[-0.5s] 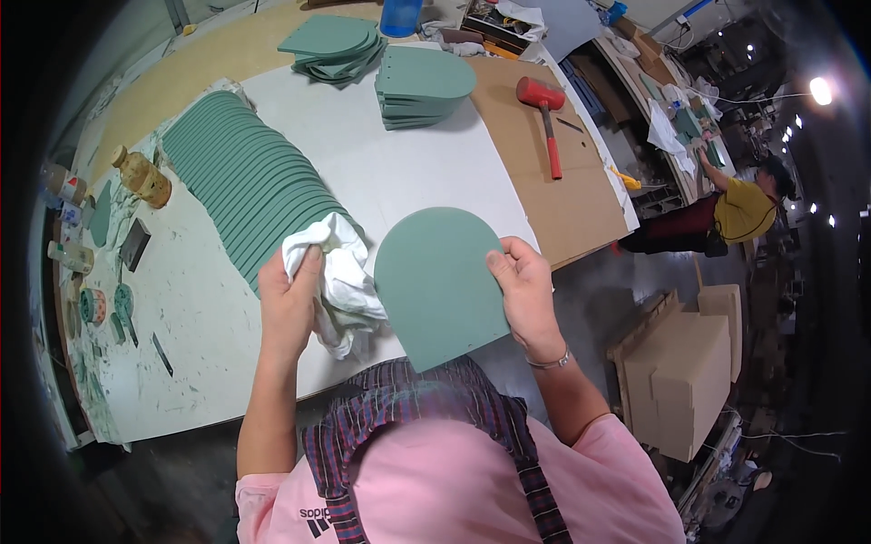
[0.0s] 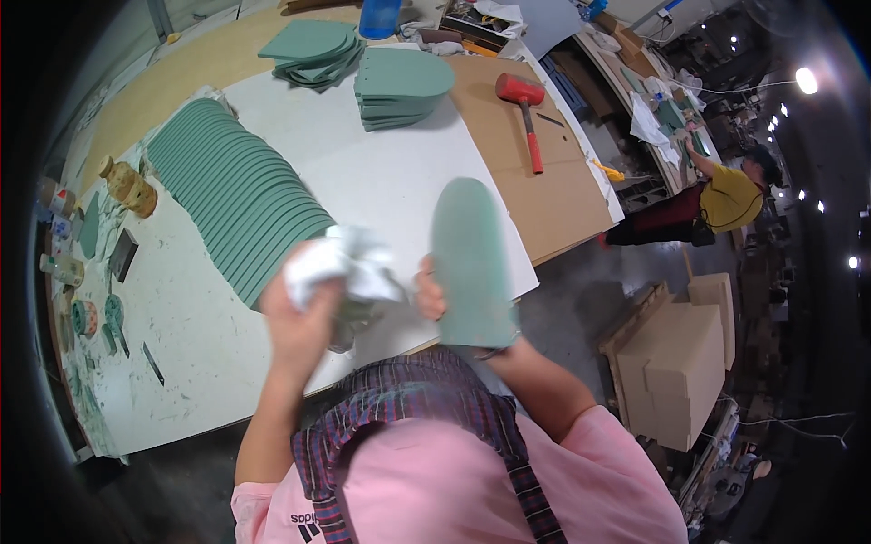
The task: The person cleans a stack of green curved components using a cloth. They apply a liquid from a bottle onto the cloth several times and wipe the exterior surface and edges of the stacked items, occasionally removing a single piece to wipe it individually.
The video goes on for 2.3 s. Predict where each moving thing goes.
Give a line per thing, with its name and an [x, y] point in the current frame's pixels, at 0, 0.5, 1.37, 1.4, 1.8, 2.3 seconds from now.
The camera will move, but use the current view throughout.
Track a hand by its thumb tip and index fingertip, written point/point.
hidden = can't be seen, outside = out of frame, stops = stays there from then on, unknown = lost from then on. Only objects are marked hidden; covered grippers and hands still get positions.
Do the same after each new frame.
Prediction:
white cloth: [347, 276] [342, 301] [303, 318] [295, 320] [276, 352] [265, 354]
green arch-shaped panel: [471, 265] [453, 293] [435, 256] [436, 257] [437, 250] [437, 250]
left hand: [345, 283]/[346, 250] [334, 245]/[355, 255] [251, 273]/[249, 262] [241, 279]/[238, 267] [209, 320]/[208, 310] [221, 325]/[212, 305]
right hand: [453, 255]/[432, 261] [412, 289]/[384, 326] [462, 246]/[449, 242] [462, 246]/[449, 242] [351, 269]/[370, 210] [357, 274]/[369, 260]

